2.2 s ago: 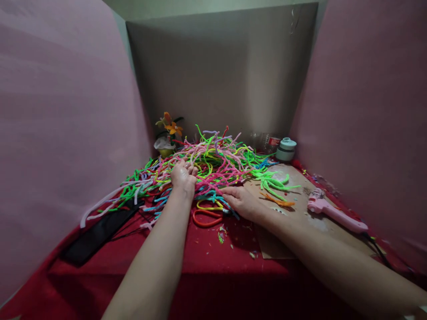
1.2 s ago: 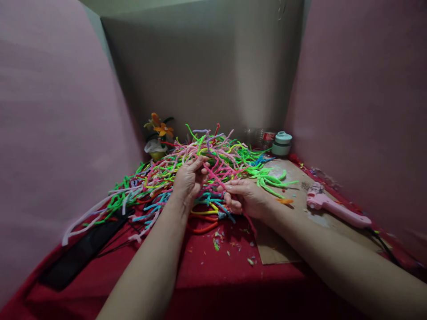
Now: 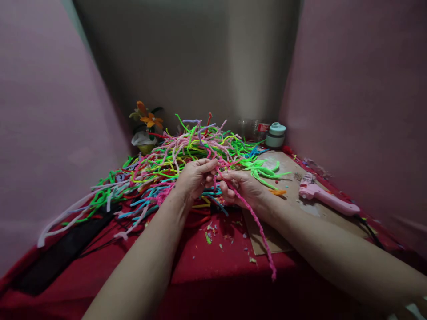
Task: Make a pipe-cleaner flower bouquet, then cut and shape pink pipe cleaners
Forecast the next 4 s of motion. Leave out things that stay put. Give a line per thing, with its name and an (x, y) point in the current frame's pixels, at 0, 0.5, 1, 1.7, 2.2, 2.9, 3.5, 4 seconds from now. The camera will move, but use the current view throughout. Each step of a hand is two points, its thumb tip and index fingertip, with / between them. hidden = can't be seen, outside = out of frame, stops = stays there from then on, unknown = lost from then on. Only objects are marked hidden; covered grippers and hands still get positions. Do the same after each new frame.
twisted pink pipe cleaner: (251, 211) (251, 213) (254, 201) (254, 204) (255, 209) (256, 212) (258, 210) (251, 211)
scissors with red and yellow handles: (204, 209) (204, 209) (204, 209) (182, 218) (181, 195) (183, 196) (187, 198) (191, 198)
left hand: (220, 161)/(214, 168) (221, 163)/(221, 168) (204, 190)/(203, 189) (178, 222)/(173, 225) (168, 205)/(172, 207) (168, 204)/(170, 205) (176, 209)/(175, 209) (182, 211)/(183, 213)
right hand: (222, 175)/(218, 178) (222, 180)/(218, 177) (226, 170)/(226, 170) (226, 176)/(231, 177) (221, 183)/(221, 183) (219, 185)/(220, 187) (220, 179)/(222, 183) (221, 181)/(224, 183)

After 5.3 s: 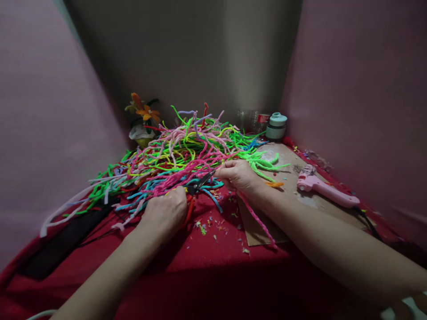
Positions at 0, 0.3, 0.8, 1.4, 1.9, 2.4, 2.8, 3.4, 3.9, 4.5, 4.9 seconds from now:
twisted pink pipe cleaner: (246, 204) (245, 203) (244, 202) (245, 199) (244, 201) (250, 202) (248, 207) (247, 206) (262, 217) stops
scissors with red and yellow handles: (189, 191) (190, 191) (191, 190) (180, 202) (183, 207) stops
left hand: (180, 199)/(178, 202) (184, 198)/(181, 202) (185, 196)/(182, 200) (173, 207)/(171, 213) (197, 192)/(197, 190) (206, 176)/(206, 179) (205, 176)/(201, 184) (198, 172)/(196, 175) (200, 172)/(199, 176) (204, 180)/(203, 181) (175, 209)/(175, 210)
right hand: (213, 174)/(221, 177) (214, 173)/(222, 176) (214, 175)/(224, 176) (216, 165)/(218, 167) (211, 172)/(210, 174) (211, 178)/(209, 184) (207, 183)/(214, 184) (207, 180)/(212, 184) (206, 181)/(211, 187) (206, 183)/(208, 187) (205, 181)/(209, 184)

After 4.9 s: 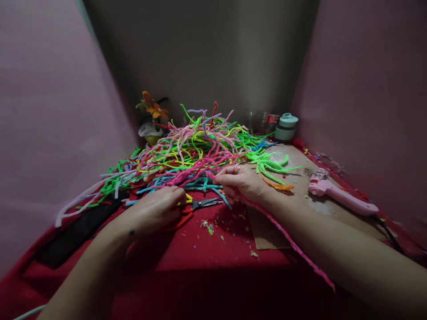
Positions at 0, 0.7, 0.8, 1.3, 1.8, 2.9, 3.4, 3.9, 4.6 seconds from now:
twisted pink pipe cleaner: (274, 221) (272, 218) (270, 221) (273, 221) (273, 218) (271, 220) (265, 222) (265, 222) (257, 212)
scissors with red and yellow handles: (190, 206) (179, 189) (182, 181) (187, 171) (190, 172) (187, 185) (181, 182) (191, 172) (193, 189)
left hand: (182, 207)/(182, 208) (194, 201)/(190, 192) (203, 191)/(197, 180) (210, 179)/(200, 160) (208, 176)/(198, 161) (177, 197)/(186, 179) (200, 189)/(194, 183) (213, 180)/(201, 168) (187, 198)/(191, 187)
right hand: (215, 180)/(218, 183) (218, 175)/(217, 180) (215, 179)/(217, 184) (212, 183)/(213, 191) (217, 179)/(215, 182) (220, 175)/(220, 177) (217, 177)/(216, 180) (214, 185)/(214, 187) (219, 176)/(224, 181)

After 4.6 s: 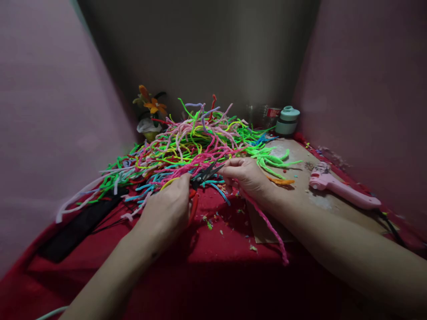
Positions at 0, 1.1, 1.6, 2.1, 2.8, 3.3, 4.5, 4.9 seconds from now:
twisted pink pipe cleaner: (256, 206) (269, 201) (266, 201) (257, 200) (241, 189) (206, 170) (205, 159) (203, 150)
scissors with red and yellow handles: (191, 184) (186, 190) (187, 187) (182, 198) (179, 200) stops
left hand: (185, 194)/(189, 182) (176, 203)/(185, 190) (176, 198)/(184, 194) (179, 198)/(188, 195) (205, 141)/(208, 153) (170, 140)/(176, 141) (164, 137)/(170, 136) (167, 135)/(180, 136)
right hand: (217, 171)/(223, 176) (219, 177)/(224, 179) (216, 178)/(220, 179) (219, 166)/(223, 168) (213, 172)/(212, 179) (217, 173)/(208, 171) (247, 135)/(249, 153) (239, 140)/(237, 134)

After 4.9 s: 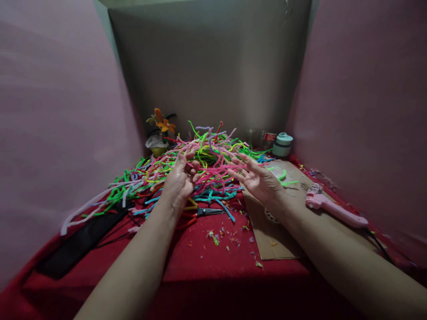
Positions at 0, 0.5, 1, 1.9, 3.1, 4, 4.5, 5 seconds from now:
twisted pink pipe cleaner: (213, 168) (224, 167) (229, 172) (222, 178) (222, 176) (221, 181) (222, 182) (225, 181)
left hand: (182, 154)/(194, 155) (217, 171)/(219, 166) (222, 174)/(223, 181) (227, 174)/(226, 175) (228, 175)/(225, 178) (225, 172)/(217, 180) (229, 176)/(219, 183) (227, 175)/(218, 187)
right hand: (246, 161)/(243, 156) (239, 167)/(237, 166) (238, 169)/(235, 165) (225, 189)/(224, 190) (227, 183)/(230, 181) (223, 188)/(227, 192) (224, 186)/(224, 190) (226, 185)/(228, 189)

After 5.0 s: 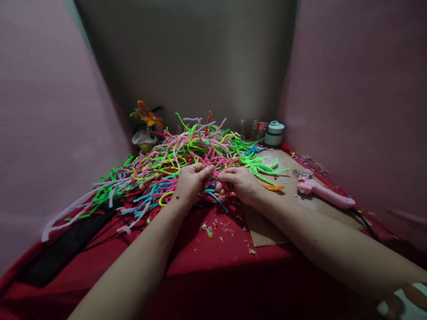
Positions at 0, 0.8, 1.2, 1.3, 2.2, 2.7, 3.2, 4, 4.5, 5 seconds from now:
twisted pink pipe cleaner: (215, 173) (216, 180) (208, 185) (205, 184) (216, 176) (214, 174) (214, 173) (210, 178) (216, 183) (215, 179)
left hand: (216, 166)/(208, 180) (216, 177)/(213, 182) (216, 182)/(210, 186) (215, 180)/(210, 185) (218, 175)/(210, 184) (216, 170)/(209, 177) (213, 167)/(209, 173) (213, 182)/(204, 186) (218, 180)/(211, 185) (215, 175)/(213, 177)
right hand: (216, 177)/(219, 181) (217, 183)/(221, 187) (218, 183)/(219, 187) (217, 183)/(219, 186) (216, 182)/(220, 190) (214, 179)/(216, 183) (216, 175)/(218, 180) (216, 179)/(213, 176) (213, 182)/(218, 191) (213, 183)/(214, 186)

